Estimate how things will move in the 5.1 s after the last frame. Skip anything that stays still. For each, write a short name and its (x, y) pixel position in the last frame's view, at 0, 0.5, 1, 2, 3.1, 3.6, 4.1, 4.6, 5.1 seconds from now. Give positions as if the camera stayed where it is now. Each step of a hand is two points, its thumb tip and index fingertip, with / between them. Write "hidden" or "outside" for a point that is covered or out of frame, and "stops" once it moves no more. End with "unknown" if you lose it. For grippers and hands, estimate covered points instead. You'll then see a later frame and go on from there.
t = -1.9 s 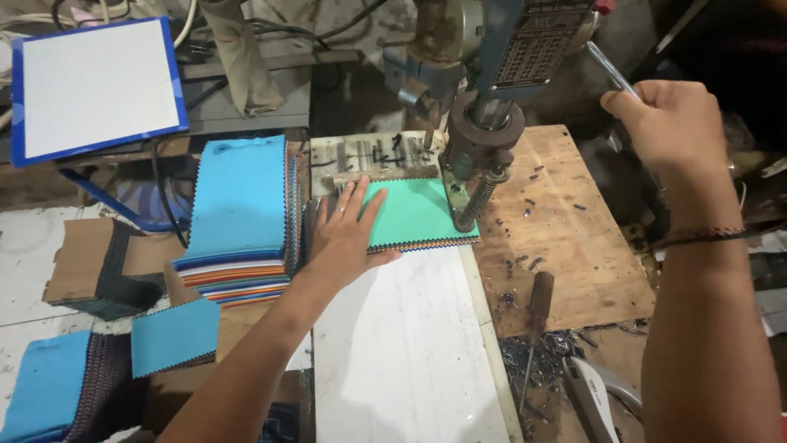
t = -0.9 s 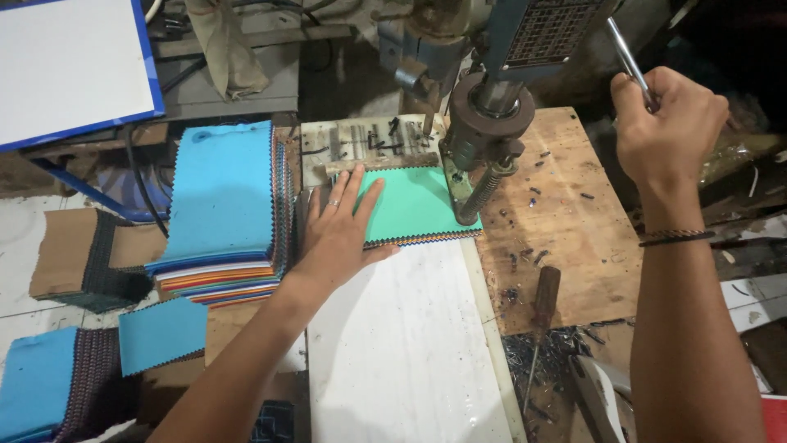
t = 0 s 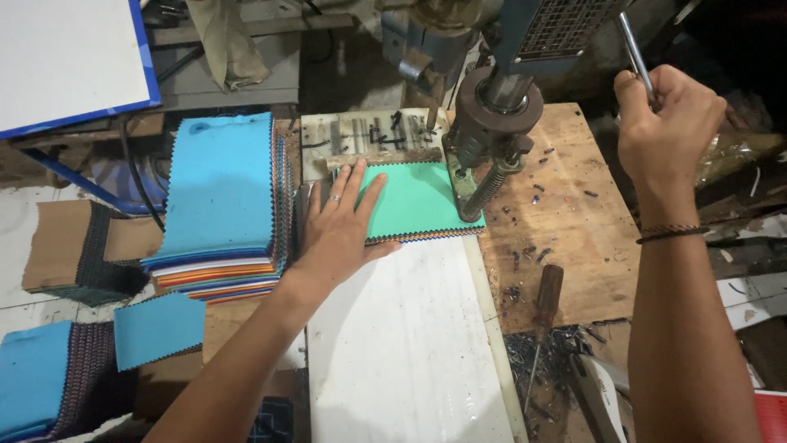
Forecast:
drill press feed lever with red knobs: (637, 59) (633, 59) (631, 59) (627, 62) (628, 62) (629, 63) (629, 65) (628, 67) (621, 71)
right hand: (626, 70)/(644, 124) (618, 68)/(646, 113) (621, 65)/(636, 108) (622, 68)/(628, 109) (624, 74)/(636, 112) (622, 69)/(634, 113) (626, 75)/(632, 111) (620, 65)/(622, 105) (615, 51)/(612, 96)

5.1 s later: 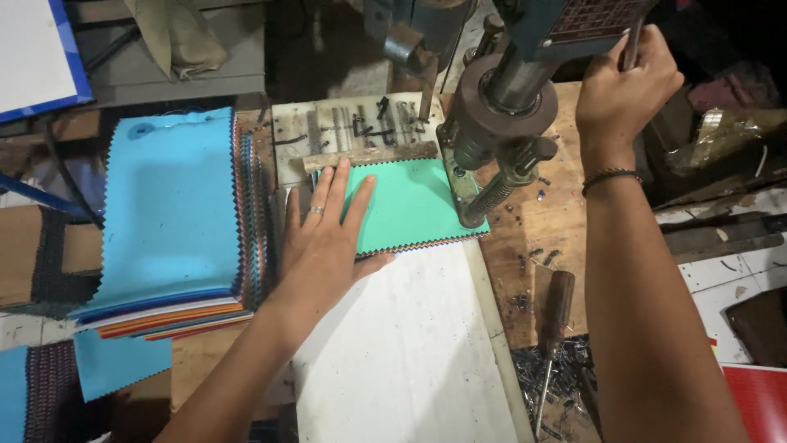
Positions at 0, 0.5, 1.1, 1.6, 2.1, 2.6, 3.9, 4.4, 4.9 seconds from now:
green and blue fabric swatch bundle: (400, 207) (402, 203) (403, 204) (398, 200) (394, 200) (400, 201) (398, 418) (412, 413) (411, 411)
drill press feed lever with red knobs: (632, 46) (625, 50) (654, 32) outside (671, 34) (676, 54) stops
brown-handled screwdriver: (555, 336) (555, 336) (555, 336) (555, 336) (555, 336) (555, 336) (621, 380) (633, 435) outside
left hand: (393, 256)/(369, 178) (396, 253)/(370, 176) (391, 256)/(370, 177) (390, 249)/(368, 174) (349, 241)/(367, 190) (356, 231)/(369, 205) (458, 370)/(421, 284) (456, 337)/(424, 291) (453, 333)/(428, 293)
right hand: (627, 21)/(622, 77) (618, 28)/(611, 56) (649, 50)/(654, 88) outside outside (582, 309)/(588, 284) (614, 410)/(635, 331) outside/(664, 394) outside/(613, 404)

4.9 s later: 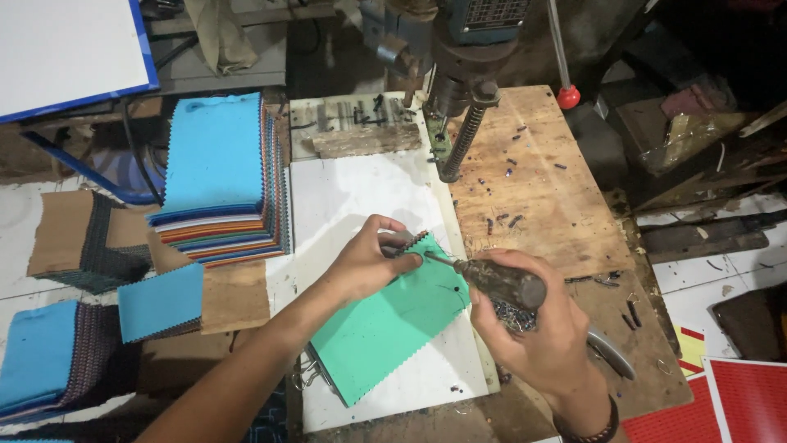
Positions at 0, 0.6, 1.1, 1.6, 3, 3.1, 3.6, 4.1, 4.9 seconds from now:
green and blue fabric swatch bundle: (387, 320) (387, 319) (391, 318) (390, 313) (381, 285) (360, 284) (379, 318) (385, 322) (366, 326)
brown-handled screwdriver: (484, 276) (462, 279) (549, 256) (503, 299) stops
black binder clip: (310, 365) (311, 363) (308, 362) hidden hidden hidden (335, 420) (371, 433) (344, 442)
left hand: (420, 257)/(404, 233) (422, 260)/(407, 236) (422, 262)/(406, 236) (416, 260)/(406, 230) (333, 356)/(307, 306) (335, 362)/(331, 336) (317, 368)/(315, 314) (344, 347)/(365, 323) (330, 331)/(329, 317)
right hand: (475, 296)/(504, 256) (447, 293)/(457, 258) (534, 267)/(553, 234) (416, 258)/(427, 243) (452, 260)/(435, 218) (438, 247)/(425, 221) (424, 338)/(447, 296) (414, 340)/(439, 312) (377, 318)/(415, 285)

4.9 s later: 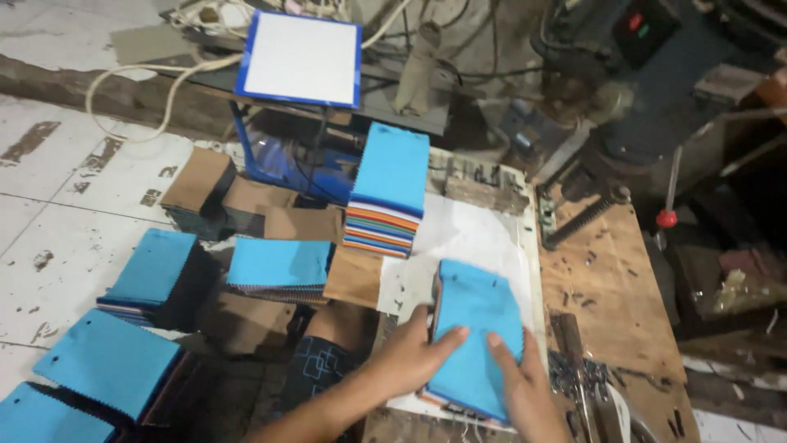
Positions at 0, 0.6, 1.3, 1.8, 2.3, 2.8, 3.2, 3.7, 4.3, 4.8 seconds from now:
green and blue fabric swatch bundle: (475, 338) (395, 146) (396, 155) (394, 156) (393, 154) (398, 151) (389, 152) (380, 172) (236, 340) outside
tall pile of multicolored swatches: (389, 188) (389, 188) (389, 188) (389, 188) (389, 188) (389, 188) (381, 220) (387, 242) (193, 389) outside
black binder clip: (457, 416) (392, 192) (391, 207) (379, 209) (417, 271) (440, 297) stops
left hand: (466, 327)/(446, 321) (385, 146)/(360, 148) (380, 159)/(355, 156) (377, 161)/(348, 154) (375, 162)/(354, 152) (345, 121)/(343, 153) (363, 124)/(366, 177) (316, 197)/(335, 179) outside/(83, 427) outside
right hand: (495, 332)/(514, 322) (398, 146)/(420, 150) (413, 163)/(437, 156) (382, 190)/(362, 228) (416, 275)/(403, 313) (453, 146)/(423, 178) (420, 147)/(386, 172) (315, 240)/(299, 253) (261, 400)/(249, 403) outside

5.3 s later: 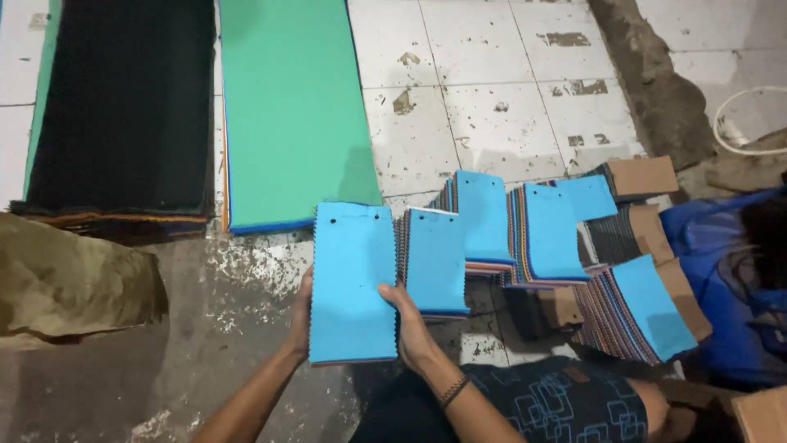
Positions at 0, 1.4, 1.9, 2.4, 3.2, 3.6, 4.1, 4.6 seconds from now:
green and blue fabric swatch bundle: (354, 281) (359, 263) (388, 266) hidden hidden hidden hidden hidden
tall pile of multicolored swatches: (354, 302) (360, 289) (387, 285) hidden hidden hidden hidden hidden
tan fabric swatch bundle: (684, 295) (684, 295) (684, 295) (684, 295) (684, 295) (687, 294) (667, 298) (665, 294)
left hand: (310, 279)/(329, 255) (359, 265)/(339, 254) (381, 231)/(370, 215) (596, 309)/(607, 294) (655, 310)/(679, 287) (665, 336)/(675, 311) (672, 344)/(697, 310) (673, 343)/(684, 312)
right hand: (383, 285)/(375, 263) (440, 318)/(411, 306) unknown

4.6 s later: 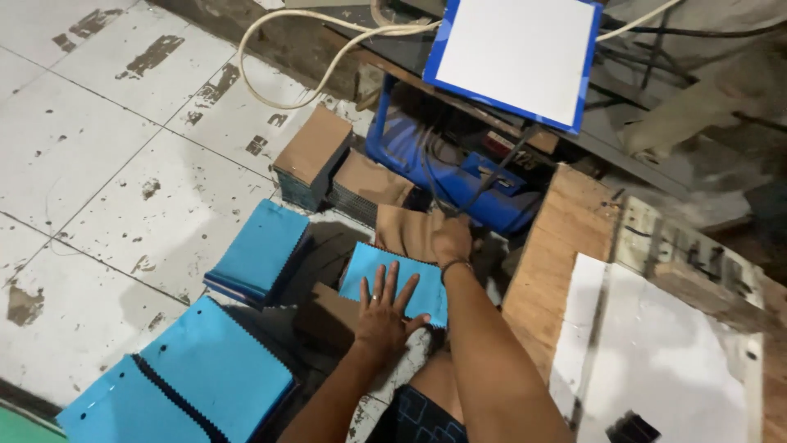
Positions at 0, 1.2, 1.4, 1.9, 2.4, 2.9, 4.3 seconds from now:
black binder clip: (632, 429) (632, 429) (632, 429) outside outside stops
tan fabric swatch bundle: (414, 234) outside outside outside outside outside outside
left hand: (429, 317)/(416, 274) outside outside outside outside outside outside
right hand: (440, 231)/(445, 224) outside outside outside outside outside outside

